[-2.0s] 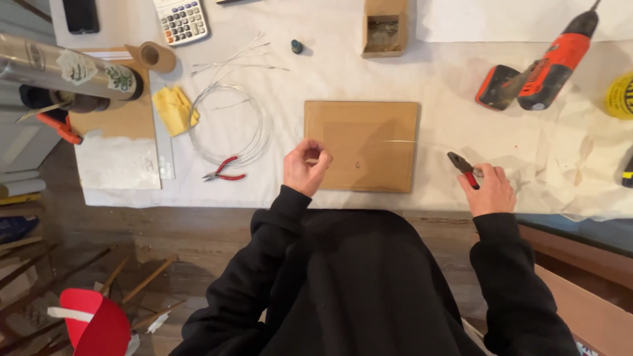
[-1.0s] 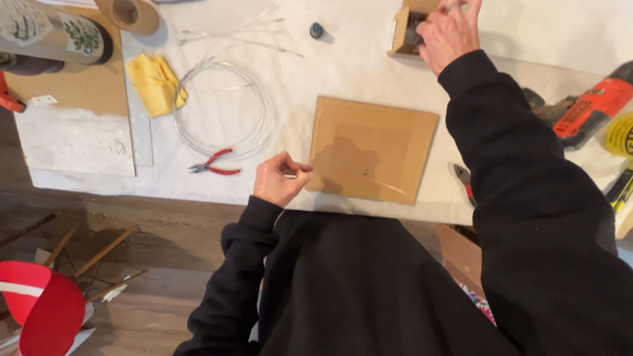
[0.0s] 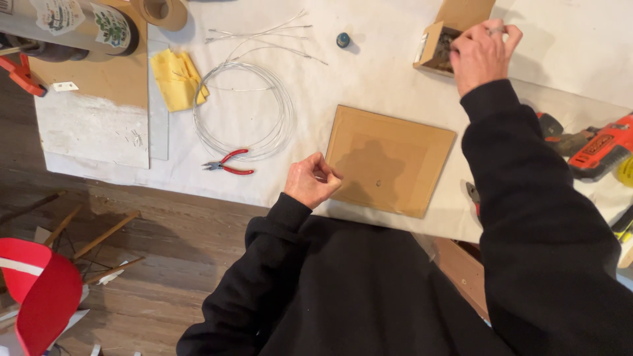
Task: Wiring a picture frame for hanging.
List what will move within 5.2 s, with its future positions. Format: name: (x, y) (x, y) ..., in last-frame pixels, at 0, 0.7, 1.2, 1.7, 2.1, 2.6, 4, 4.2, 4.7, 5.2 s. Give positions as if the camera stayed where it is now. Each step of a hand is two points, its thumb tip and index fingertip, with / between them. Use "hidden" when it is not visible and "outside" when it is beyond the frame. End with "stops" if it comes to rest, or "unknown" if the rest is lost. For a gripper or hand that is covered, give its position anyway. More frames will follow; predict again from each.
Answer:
short hanging wire with looped ends: hidden (395, 224) (380, 241) (326, 242) (326, 239) (325, 234) (346, 263) hidden hidden hidden
small metal screw: hidden hidden hidden hidden hidden hidden (363, 172) (365, 174) (378, 178) (396, 193)
left hand: (332, 174)/(324, 176) (333, 183)/(325, 185) (331, 182)/(325, 184) (312, 175)/(309, 175) (314, 173)/(310, 173) (326, 172)/(323, 170) (357, 177)/(356, 165) (361, 182)/(359, 171) (374, 193)/(369, 174) (391, 200)/(387, 179)
right hand: (457, 56)/(456, 53) (455, 48)/(457, 44) (453, 49)/(458, 44) (448, 45)/(463, 48) (473, 58)/(479, 57) (424, 145)/(420, 139) (366, 180)/(370, 170) (369, 181)/(372, 173) (384, 185)/(389, 173) (403, 191)/(404, 186)

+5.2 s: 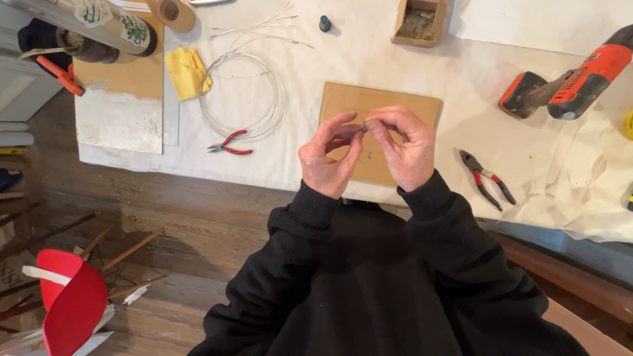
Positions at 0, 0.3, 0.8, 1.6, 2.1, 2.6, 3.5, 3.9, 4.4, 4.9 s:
short hanging wire with looped ends: hidden hidden hidden (393, 127) (348, 103) (356, 115) (367, 133) (358, 157) (365, 164) (373, 172)
orange and black cordless drill: (577, 86) (577, 86) (577, 86) (577, 86) (577, 86) (577, 86) (505, 144) (468, 168) (364, 195) (332, 184)
small metal screw: (364, 128) (377, 133) (390, 144) hidden hidden hidden hidden hidden hidden hidden
left hand: (360, 135)/(352, 112) (371, 140)/(368, 114) (383, 148)/(382, 119) (324, 149)/(322, 143) (319, 153)/(319, 150) (318, 152)/(317, 146) (317, 156)/(314, 146) (318, 160)/(312, 146) stops
right hand: (369, 124)/(370, 120) (382, 123)/(387, 125) (393, 130)/(399, 143) (353, 154)/(353, 152) (413, 140)/(408, 131) (524, 119)/(554, 110) (476, 138)/(492, 124) (443, 170)/(455, 158) (367, 214)/(371, 193) (346, 208)/(348, 187)

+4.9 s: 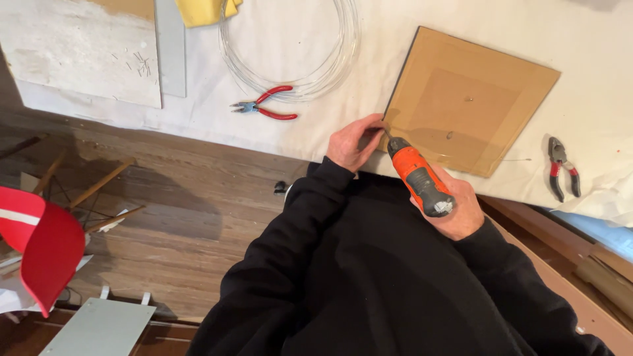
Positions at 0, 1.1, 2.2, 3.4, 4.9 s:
short hanging wire with looped ends: (460, 157) (465, 148) (462, 134) (452, 129) (458, 100)
orange and black cordless drill: (417, 178) (440, 166) (456, 177) (459, 190) (424, 166)
small metal screw: hidden (382, 126) (381, 142) hidden (383, 121)
left hand: (381, 131)/(379, 115) (381, 132)/(379, 99) (377, 144)/(381, 138) (375, 126)/(379, 121) (379, 128)/(384, 98)
right hand: (414, 199)/(419, 172) (423, 186)/(415, 170) (431, 195)/(422, 182) (437, 205)/(430, 189) (417, 190)/(422, 167)

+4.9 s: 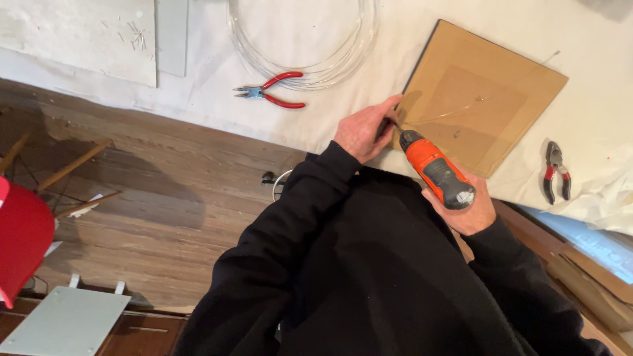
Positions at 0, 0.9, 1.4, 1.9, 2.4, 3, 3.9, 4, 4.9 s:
short hanging wire with looped ends: (475, 104) (466, 86) (481, 75) (479, 90) (474, 92) (447, 107) (457, 82) (459, 82) (474, 75)
orange and black cordless drill: (435, 170) (437, 158) (438, 159) (438, 159) (434, 156) outside outside outside outside
left hand: (390, 127)/(399, 96) (394, 124)/(400, 91) (397, 125)/(403, 91) (398, 124)/(404, 91) (395, 124)/(402, 90) (380, 119)/(377, 93) (499, 48)/(495, 25) (497, 45)/(492, 24) (519, 55)/(507, 50)
right hand: (424, 194)/(432, 171) (427, 181)/(431, 149) (429, 183)/(434, 147) (428, 181)/(432, 147) (428, 175)/(432, 152) (594, 184)/(618, 165) outside (617, 191)/(632, 184) (553, 88)/(558, 85)

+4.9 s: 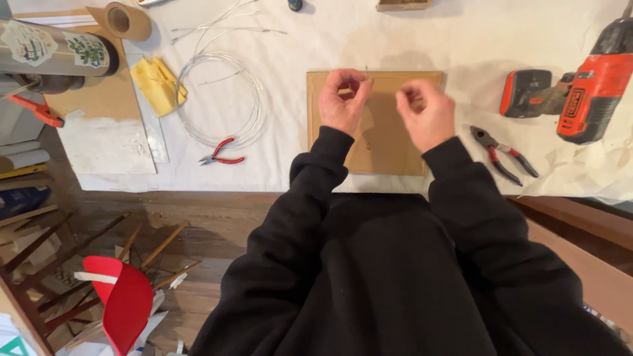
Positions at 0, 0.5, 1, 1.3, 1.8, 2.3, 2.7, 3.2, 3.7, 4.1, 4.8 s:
short hanging wire with looped ends: (365, 99) hidden hidden hidden (318, 153) (332, 152) stops
small metal screw: hidden (373, 72) (371, 77) (372, 78) (397, 95) hidden hidden hidden (415, 110) (414, 114) (415, 118)
left hand: (369, 80)/(361, 80) (370, 81)/(365, 72) (370, 85)/(366, 75) (372, 87)/(369, 77) (393, 105)/(391, 94) (402, 117)/(405, 104) (402, 120)/(406, 107) (403, 121)/(406, 109) (406, 123)/(409, 112) (405, 126)/(408, 113) (406, 128)/(411, 116)
right hand: (399, 94)/(403, 90) (377, 73)/(381, 67) (373, 77)/(377, 72) (374, 79)/(378, 73) (402, 94)/(406, 92) (417, 101)/(418, 111) (410, 113)/(418, 112) (413, 115)/(421, 112) (419, 117)/(424, 111) (415, 117)/(421, 117) (417, 120)/(423, 124)

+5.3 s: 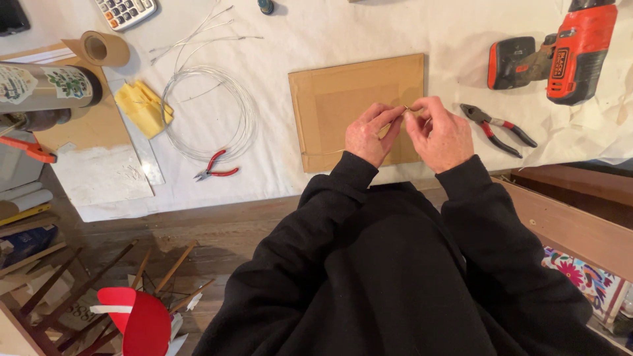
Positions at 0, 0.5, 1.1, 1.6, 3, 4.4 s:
short hanging wire with looped ends: (331, 153) (342, 161) (353, 157) (354, 156) (353, 159) (354, 161)
orange and black cordless drill: (570, 57) (570, 57) (570, 57) (570, 57) (450, 169) (437, 170)
small metal screw: (408, 109) (413, 149) stops
left hand: (399, 120)/(404, 109) (403, 155)/(408, 148) (409, 150)/(406, 148) stops
right hand: (407, 116)/(417, 110) (419, 153)/(420, 146) (417, 148)/(422, 147) (417, 146)/(417, 148) (448, 200)/(451, 182) (455, 206)/(455, 170)

